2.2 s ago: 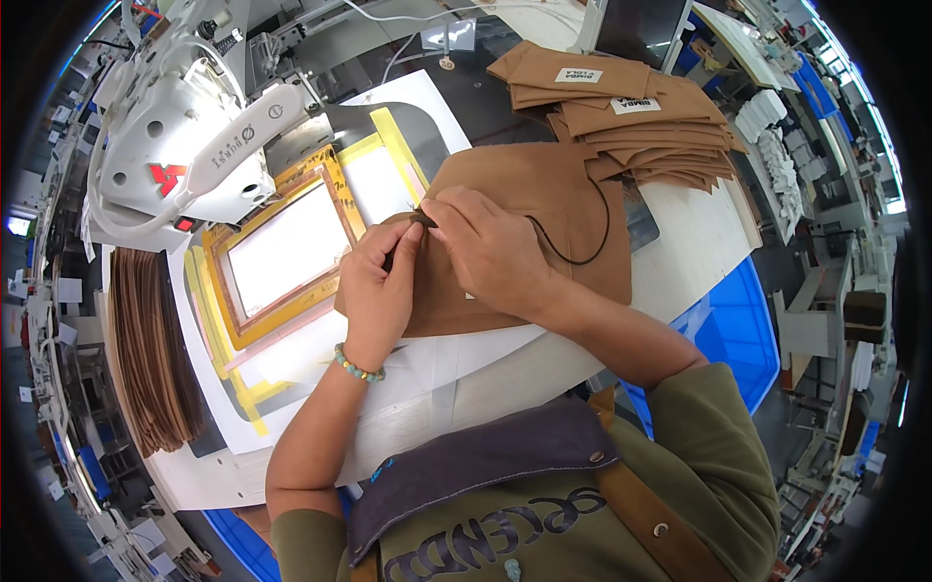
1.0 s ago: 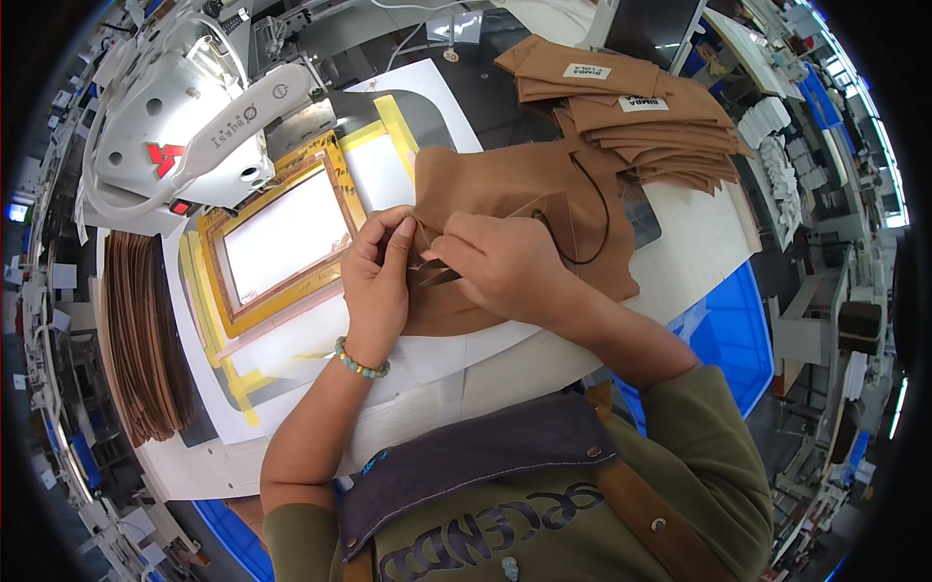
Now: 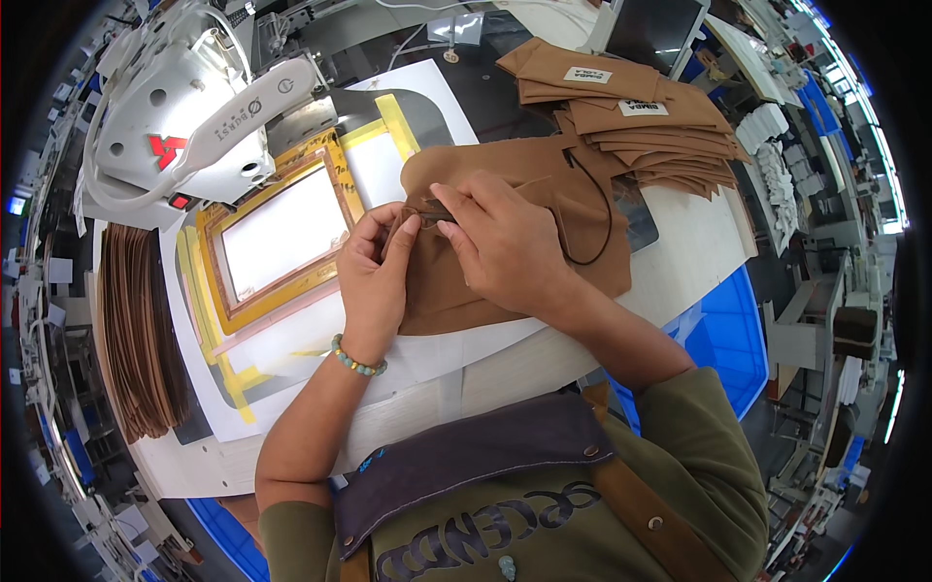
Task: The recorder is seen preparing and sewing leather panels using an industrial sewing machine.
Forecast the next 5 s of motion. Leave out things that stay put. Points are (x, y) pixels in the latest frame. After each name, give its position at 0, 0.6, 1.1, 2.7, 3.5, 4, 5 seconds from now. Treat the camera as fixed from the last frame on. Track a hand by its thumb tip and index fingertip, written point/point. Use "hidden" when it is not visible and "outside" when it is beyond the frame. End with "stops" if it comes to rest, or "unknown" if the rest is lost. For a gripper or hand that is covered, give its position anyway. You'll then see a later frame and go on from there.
brown panel with BIMBA Y LOLA labelled pocket: (510, 237) (511, 232) (508, 228) (500, 231) (540, 203) (538, 222) (514, 230)
small thread snips with black cord: (435, 212) (434, 208) (448, 209) (618, 251) (737, 262) (553, 235) (491, 275)
left hand: (410, 220)/(410, 208) (414, 221)/(414, 222) (402, 222)/(399, 215) (411, 226)/(401, 198) (453, 287)/(458, 269) (456, 243)/(503, 188) (453, 324)/(467, 275)
right hand: (446, 231)/(437, 190) (443, 218)/(441, 198) (446, 223)/(447, 195) (627, 347)/(600, 294) (717, 277)/(705, 249) (540, 238)/(530, 228) (497, 289)/(488, 253)

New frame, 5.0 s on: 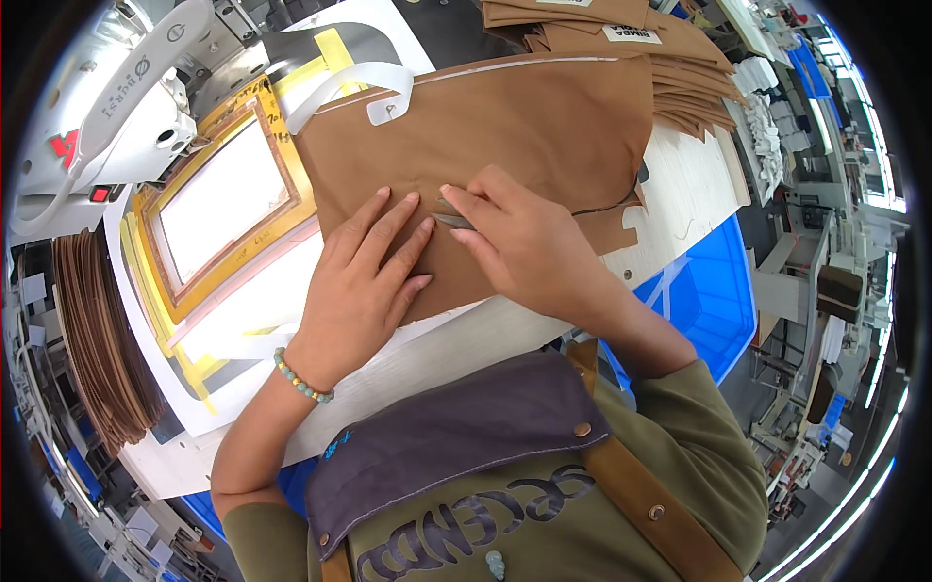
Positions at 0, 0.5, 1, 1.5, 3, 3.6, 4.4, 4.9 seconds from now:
brown panel with BIMBA Y LOLA labelled pocket: (481, 167) (481, 165) (473, 168) (472, 170) (475, 184) (475, 182) (469, 180) (466, 188)
small thread snips with black cord: (456, 221) (448, 215) (435, 209) (461, 193) (492, 181) (427, 203) (449, 210) (461, 198)
left hand: (415, 280)/(427, 222) (416, 279)/(429, 222) (420, 281)/(431, 223) (420, 285)/(428, 225) (422, 223)/(406, 209) (409, 229)/(406, 228) (444, 362)/(447, 360) (372, 232)/(397, 183)
right hand: (463, 237)/(450, 196) (461, 232)/(455, 190) (452, 232)/(445, 191) (462, 206)/(458, 171) (470, 199)/(460, 167) (434, 219)/(432, 196) (435, 216)/(429, 202) (442, 210)/(447, 197)

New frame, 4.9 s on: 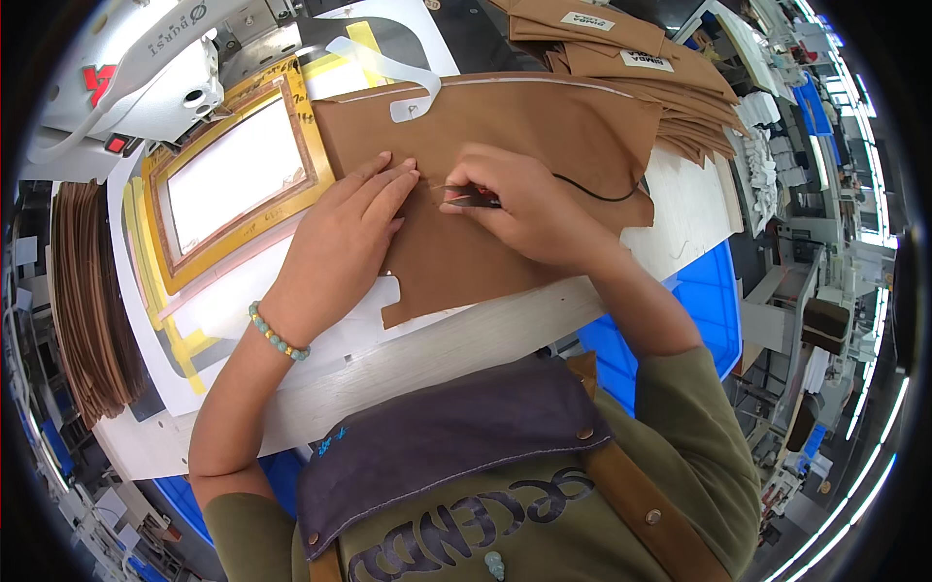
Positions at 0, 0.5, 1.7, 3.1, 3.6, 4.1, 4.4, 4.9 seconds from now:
brown panel with BIMBA Y LOLA labelled pocket: (481, 189) (489, 191) (596, 131) (482, 165) stops
small thread snips with black cord: (475, 198) (561, 263) hidden (485, 142) (457, 143) (467, 121) (464, 139) (461, 121)
left hand: (385, 222)/(416, 176) (358, 248)/(394, 212) (392, 199)/(419, 184) (436, 238)/(455, 187) (438, 242)/(451, 181) (438, 245)/(449, 179) (442, 244)/(442, 167) (443, 245)/(443, 168)
right hand: (455, 208)/(462, 195) (581, 272)/(578, 245) unknown

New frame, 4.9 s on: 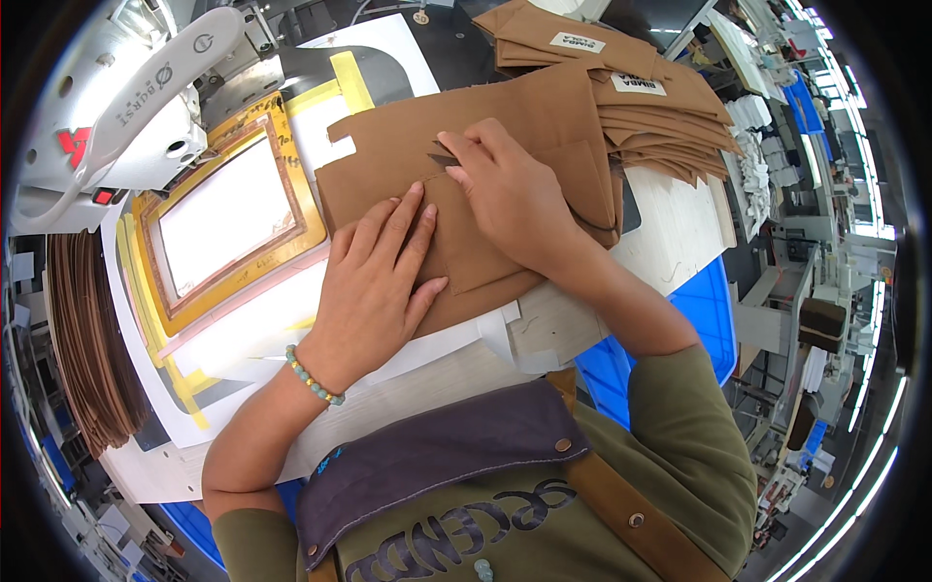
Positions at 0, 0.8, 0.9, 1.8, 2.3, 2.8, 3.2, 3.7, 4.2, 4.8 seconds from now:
small thread snips with black cord: (447, 160) (491, 135) (560, 120) (670, 204) stops
left hand: (433, 284)/(430, 208) (436, 282)/(431, 206) (433, 283)/(426, 207) (385, 267)/(391, 222) (362, 298)/(365, 253) (381, 356)/(391, 313) (375, 340)/(397, 308) (414, 242)/(435, 191) (418, 238)/(431, 173) (390, 338)/(406, 309)
right hand: (455, 178)/(449, 148) (458, 144)/(474, 134) (514, 115)/(533, 113) (472, 190)/(460, 174) (477, 167)/(477, 164) (644, 192)/(666, 200) (615, 271)/(612, 246) (458, 347)/(443, 288) (455, 364)/(444, 299) (598, 252)/(586, 233)

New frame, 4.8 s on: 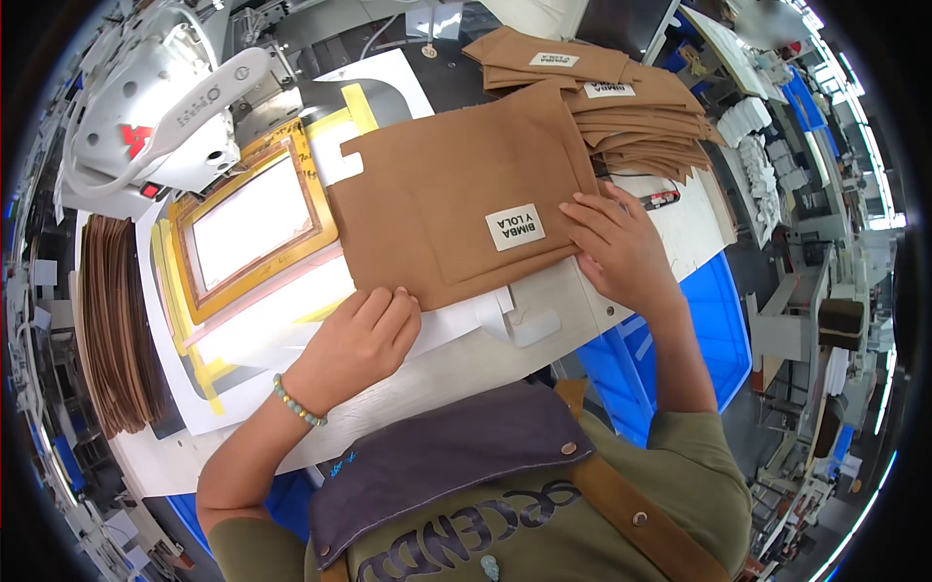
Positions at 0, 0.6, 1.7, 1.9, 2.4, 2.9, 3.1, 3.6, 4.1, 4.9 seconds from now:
brown panel with BIMBA Y LOLA labelled pocket: (463, 196) (410, 131) (316, 181) (436, 48) (468, 128) (416, 158) (370, 170) (257, 223) (234, 230) (229, 232)
left hand: (393, 331)/(406, 303) (203, 37)/(214, 59) (140, 149)/(145, 144) (225, 40)/(241, 31) (382, 232)/(381, 227) (332, 289)/(339, 263) (300, 310)/(303, 282) (227, 340)/(221, 322) (184, 321)/(173, 287) (189, 340)/(183, 316)
right hand: (583, 249)/(569, 231) outside (483, 84)/(502, 65) outside (598, 146)/(586, 136) (527, 178)/(510, 172) (491, 177)/(471, 171) (375, 202)/(369, 203) (395, 233)/(379, 190) (391, 199)/(376, 194)

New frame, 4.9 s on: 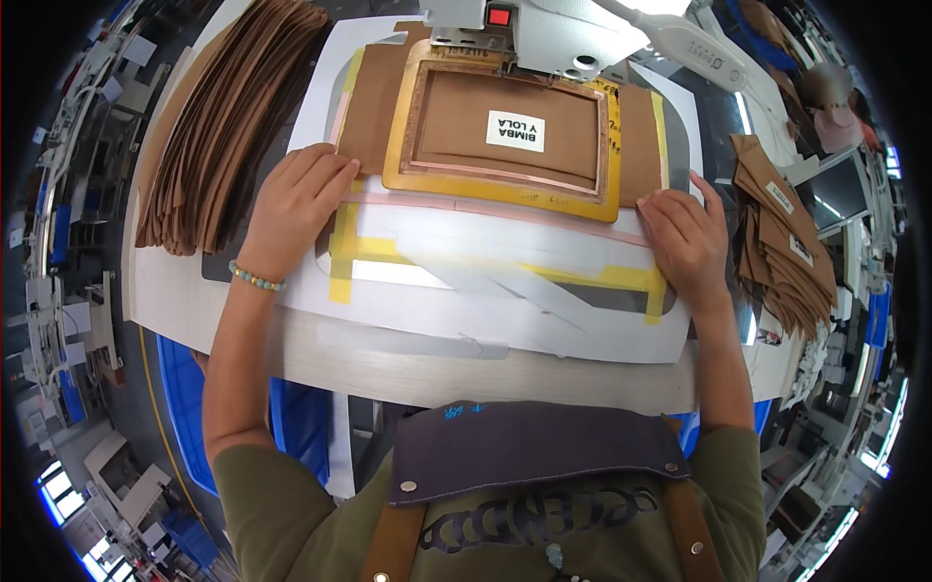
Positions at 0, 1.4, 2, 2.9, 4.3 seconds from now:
brown panel with BIMBA Y LOLA labelled pocket: (502, 124) (531, 142) stops
left hand: (335, 190)/(351, 161) (348, 217)/(360, 173) (322, 197)/(329, 163) (309, 190)/(306, 152) (304, 197)/(300, 153)
right hand: (650, 216)/(645, 204) (654, 232)/(650, 223) (643, 158)/(644, 156) (665, 196)/(666, 175) (640, 203)/(628, 177)

